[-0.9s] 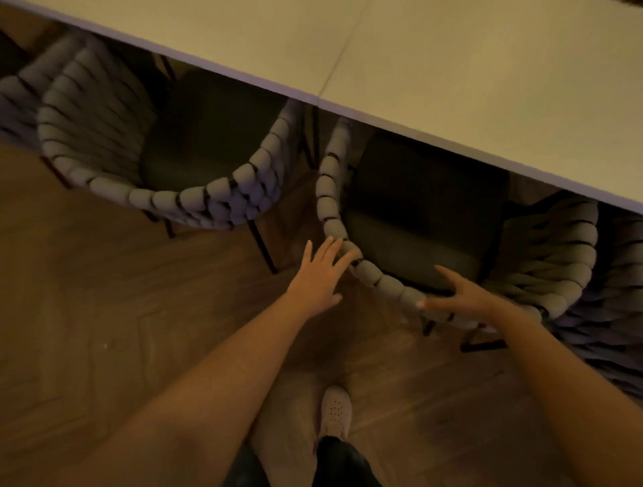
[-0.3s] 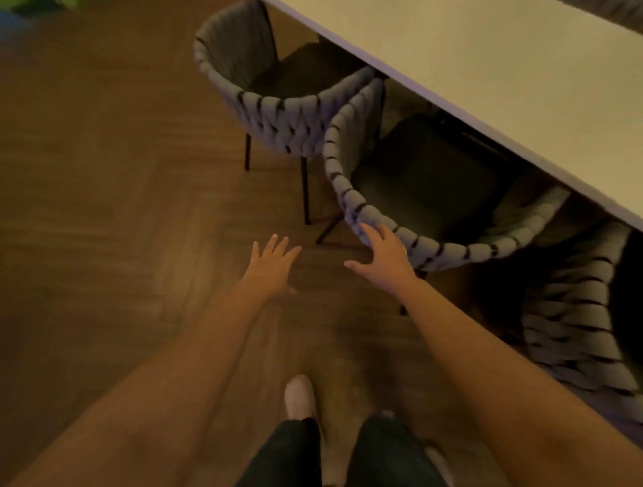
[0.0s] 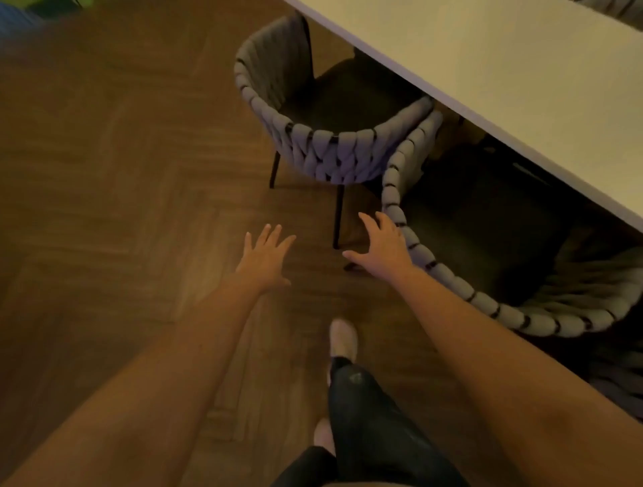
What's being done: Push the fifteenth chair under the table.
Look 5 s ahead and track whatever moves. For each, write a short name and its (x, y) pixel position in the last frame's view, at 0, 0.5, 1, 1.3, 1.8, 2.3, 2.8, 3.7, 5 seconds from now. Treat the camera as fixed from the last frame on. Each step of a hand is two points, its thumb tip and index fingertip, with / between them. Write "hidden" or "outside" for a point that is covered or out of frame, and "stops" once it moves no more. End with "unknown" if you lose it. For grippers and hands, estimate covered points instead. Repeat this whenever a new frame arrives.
gray woven chair with dark seat: (332, 105) (332, 105) (325, 107) (323, 106) (290, 110) (286, 101) (299, 89) (300, 85) (295, 77)
left hand: (290, 282)/(290, 231) (251, 126)/(259, 96) (242, 97)/(264, 95) (246, 98)/(255, 101) (209, 107)/(218, 111) (205, 92)/(217, 99) (219, 82)/(233, 86) (227, 79)/(234, 85) (220, 86)/(249, 83)
right hand: (344, 250)/(363, 212) (288, 132)/(306, 101) (279, 129)/(287, 128) (279, 128)/(284, 126) (241, 138)/(249, 133) (249, 132)/(257, 131) (265, 119)/(271, 118) (272, 119)/(279, 116) (265, 114)/(273, 106)

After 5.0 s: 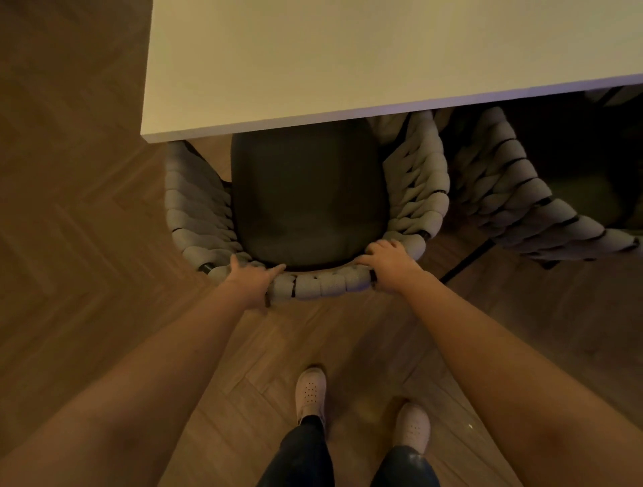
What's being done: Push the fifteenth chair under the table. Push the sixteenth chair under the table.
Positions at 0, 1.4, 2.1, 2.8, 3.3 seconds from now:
gray woven chair with dark seat: (308, 203) (423, 190) stops
gray woven chair with dark seat: (555, 176) (579, 173) (574, 188) (569, 169) (570, 167)
left hand: (272, 306)/(285, 264) outside outside/(641, 262) outside/(638, 230) (642, 239)/(639, 228)
right hand: (368, 280)/(352, 259) outside outside outside outside

